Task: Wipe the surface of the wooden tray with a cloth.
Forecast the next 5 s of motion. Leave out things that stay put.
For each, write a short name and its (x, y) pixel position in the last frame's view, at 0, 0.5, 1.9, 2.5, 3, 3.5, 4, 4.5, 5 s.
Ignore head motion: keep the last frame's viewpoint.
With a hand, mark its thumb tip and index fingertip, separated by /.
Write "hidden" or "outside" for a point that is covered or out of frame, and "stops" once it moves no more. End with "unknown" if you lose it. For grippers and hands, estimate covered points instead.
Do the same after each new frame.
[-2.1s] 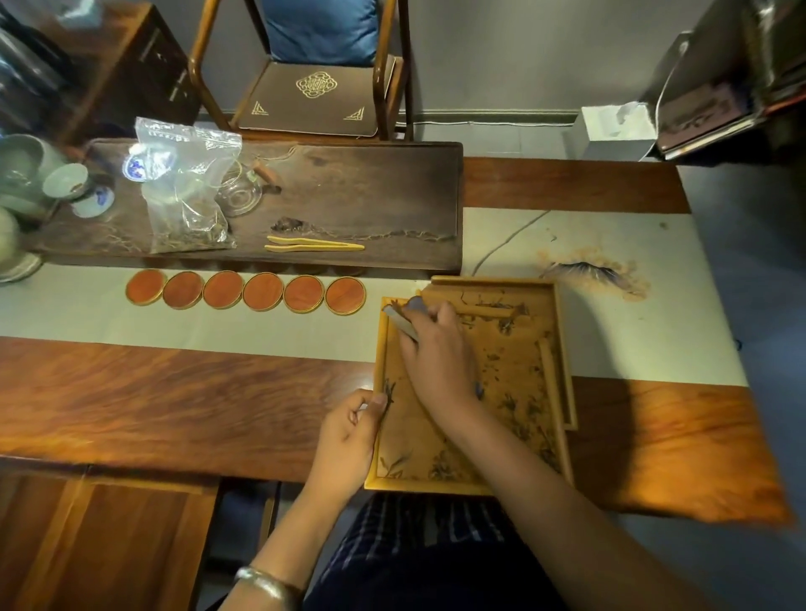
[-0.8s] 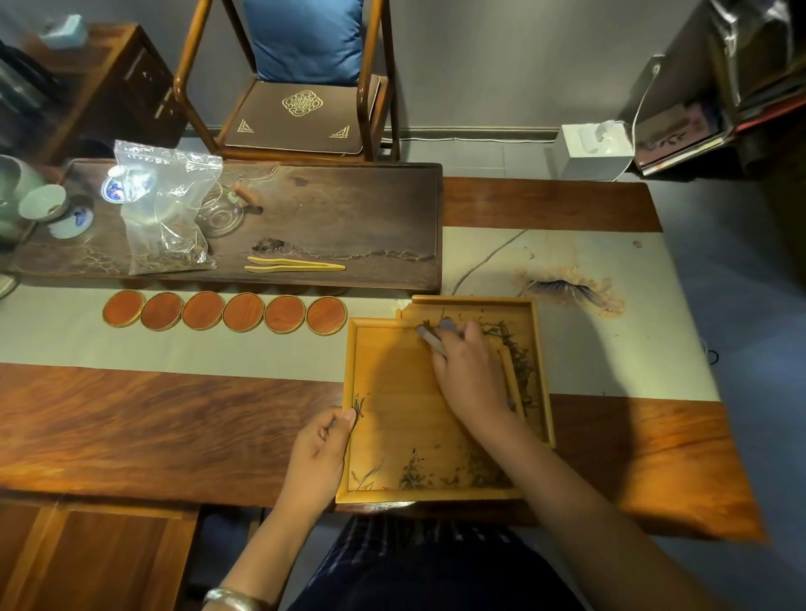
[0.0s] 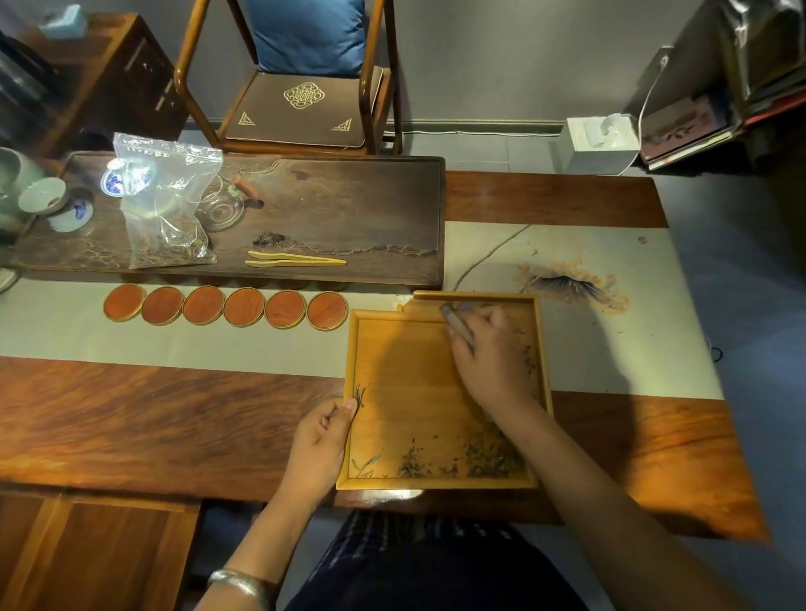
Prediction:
square wooden tray: (437, 399) (432, 398) (422, 385) (419, 381) (417, 378) (413, 383) (406, 377) (414, 383) (414, 387)
folded blue-grey cloth: (462, 326) (413, 382) (440, 389) (440, 391) (494, 362) (500, 409) (552, 371) (548, 393) (531, 370)
left hand: (351, 400)/(364, 419) (350, 399)/(365, 417) (340, 386)/(350, 410) (338, 382)/(352, 405) (335, 380)/(346, 402) (334, 385)/(346, 407) (328, 383)/(339, 405) (334, 387)/(346, 411) (332, 390)/(345, 413)
right hand: (452, 325)/(453, 307) (373, 382)/(359, 365) (413, 435)/(389, 433) (415, 439)/(387, 439) (464, 392)/(435, 391) (456, 449)/(428, 447) (513, 387)/(478, 383) (502, 419)/(478, 420) (489, 373)/(466, 362)

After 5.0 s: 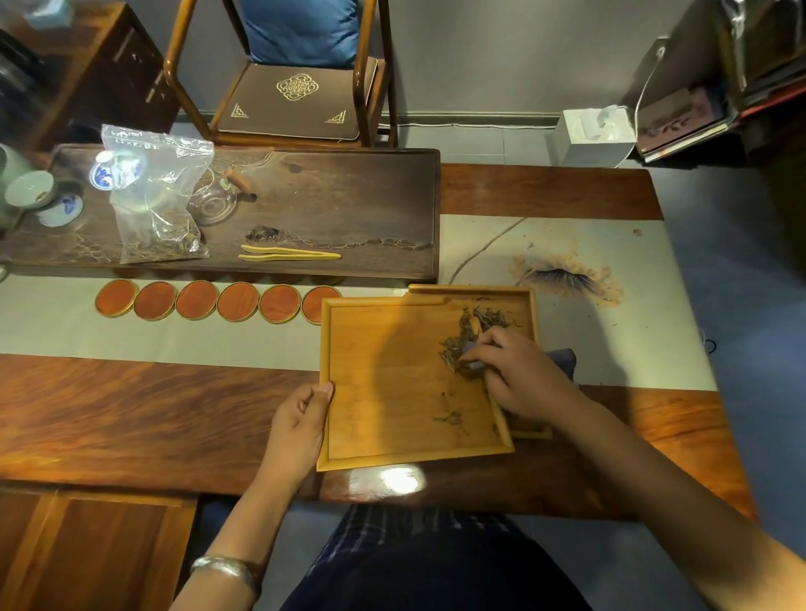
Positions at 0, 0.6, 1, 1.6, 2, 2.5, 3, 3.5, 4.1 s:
folded blue-grey cloth: (526, 363) (501, 409) (483, 390) (498, 385) (546, 413) (562, 398) (547, 423) (546, 384) (531, 368)
right hand: (484, 366)/(462, 356) (467, 418)/(439, 400) (460, 397)/(434, 376) (471, 379)/(450, 356) (503, 423)/(479, 412) (495, 397)/(483, 380) (496, 436)/(472, 428) (489, 382)/(475, 369) (488, 366)/(472, 347)

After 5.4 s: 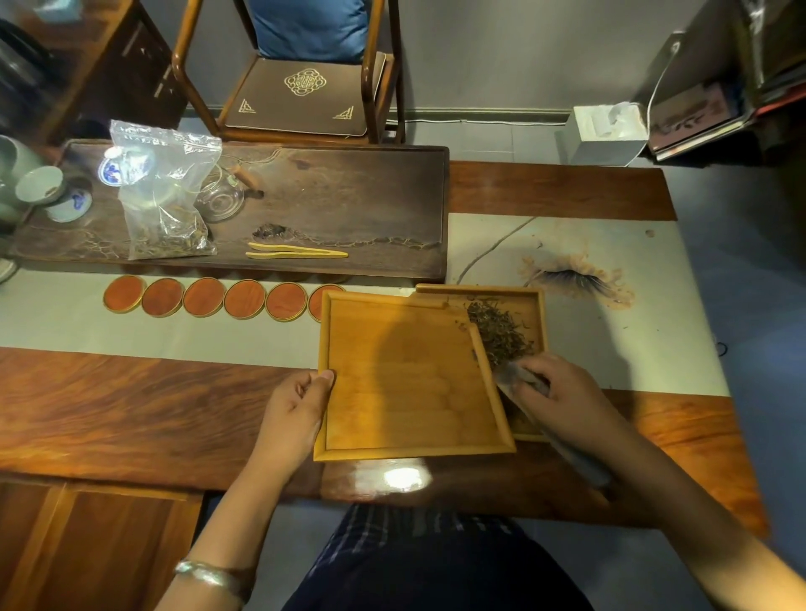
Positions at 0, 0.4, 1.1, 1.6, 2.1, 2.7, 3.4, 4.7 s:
square wooden tray: (405, 375) (417, 375) (418, 392) (416, 395) (414, 403) (420, 397) (390, 380) (330, 349)
folded blue-grey cloth: (552, 426) (534, 424) (519, 371) (526, 428) (525, 370) (509, 362) (542, 358) (394, 249)
left hand: (330, 368)/(331, 401) (339, 362)/(342, 394) (338, 381)/(341, 414) (339, 384)/(345, 415) (324, 402)/(335, 430) (342, 389)/(350, 418) (312, 375)/(317, 407) (248, 366)/(261, 388)
right hand: (510, 379)/(507, 381) (499, 414)/(493, 418) (486, 334)/(484, 346) (490, 386)/(482, 383) (503, 328)/(505, 348) (488, 357)/(484, 365) (522, 314)/(510, 310) (380, 227)/(383, 217)

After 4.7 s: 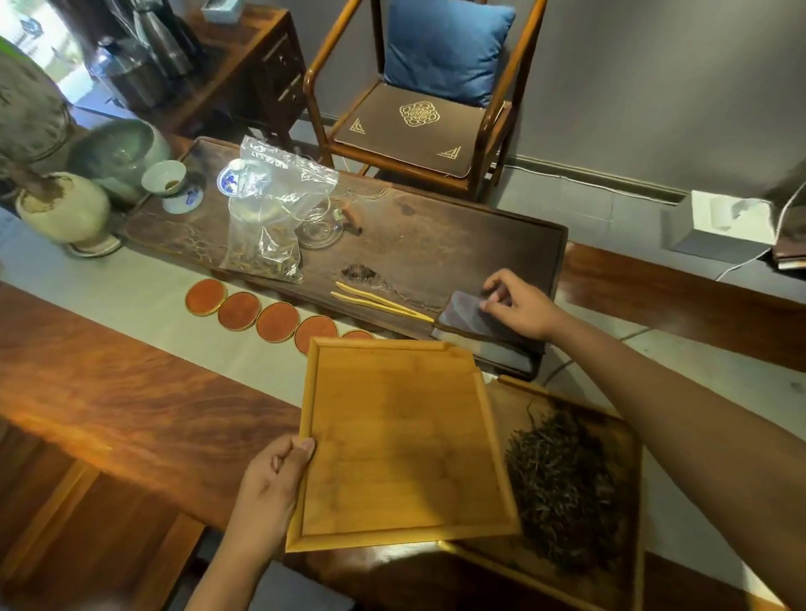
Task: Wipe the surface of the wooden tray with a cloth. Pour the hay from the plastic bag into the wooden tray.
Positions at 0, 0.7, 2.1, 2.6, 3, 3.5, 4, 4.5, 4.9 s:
square wooden tray: (399, 441) (438, 429) (342, 459) (331, 454) (341, 456) stops
clear plastic zip bag: (275, 210) (275, 210) (275, 210) (275, 210) (275, 210) (275, 210) (275, 210) (277, 209) (237, 221)
left hand: (309, 437)/(317, 468) (348, 417)/(357, 441) (243, 463)/(232, 474) (238, 444)/(214, 442) (247, 443)/(231, 439) (250, 430)/(239, 430) (199, 246)/(194, 243) (253, 246)/(249, 231) (221, 273)/(225, 242)
right hand: (478, 303)/(482, 292) (568, 379)/(543, 391) (396, 507)/(391, 496) (371, 496)/(371, 501) (380, 495)/(377, 501) (380, 479)/(384, 490) (291, 262)/(298, 265) (281, 241)/(284, 244) (248, 256)/(246, 258)

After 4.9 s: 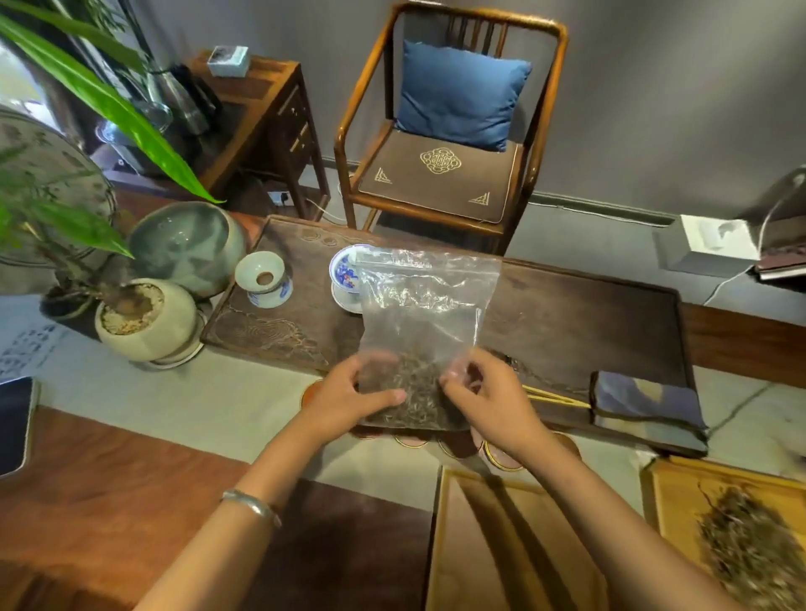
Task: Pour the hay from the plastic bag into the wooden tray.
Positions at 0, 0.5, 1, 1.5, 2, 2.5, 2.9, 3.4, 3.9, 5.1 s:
clear plastic zip bag: (422, 340) (528, 478) (565, 586) outside outside (558, 607) outside (565, 581) (579, 596) outside
left hand: (406, 399)/(401, 362) (498, 573)/(496, 488) outside/(520, 571) (466, 565)/(460, 525) (567, 553)/outside (518, 563)/(518, 604) (507, 550)/outside (523, 553)/(513, 603) outside/(462, 577) outside
right hand: (445, 380)/(452, 386) (640, 471)/(634, 468) (626, 488)/(617, 501) (591, 598)/(606, 605) (569, 602)/(567, 604) (613, 555)/(610, 569) (627, 579)/(630, 577) (504, 599)/(510, 554) outside outside

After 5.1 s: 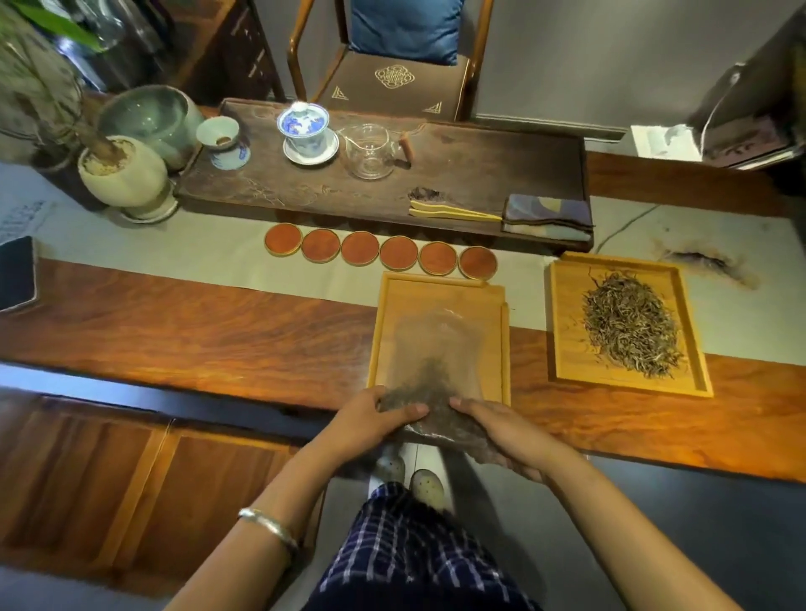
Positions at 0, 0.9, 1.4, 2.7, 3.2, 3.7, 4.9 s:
clear plastic zip bag: (437, 382) (424, 344) (440, 328) (455, 278) (445, 353) (449, 304) (274, 244)
left hand: (427, 408)/(421, 405) (394, 366)/(384, 346) (402, 329)/(394, 321) (415, 269)/(409, 269) (396, 369)/(389, 351) (428, 287)/(431, 290) (244, 225)/(236, 231)
right hand: (448, 398)/(439, 421) (461, 377)/(474, 354) (471, 353)/(490, 317) (534, 270)/(527, 266) (463, 315)/(452, 318) (483, 294)/(483, 285) (322, 238)/(324, 237)

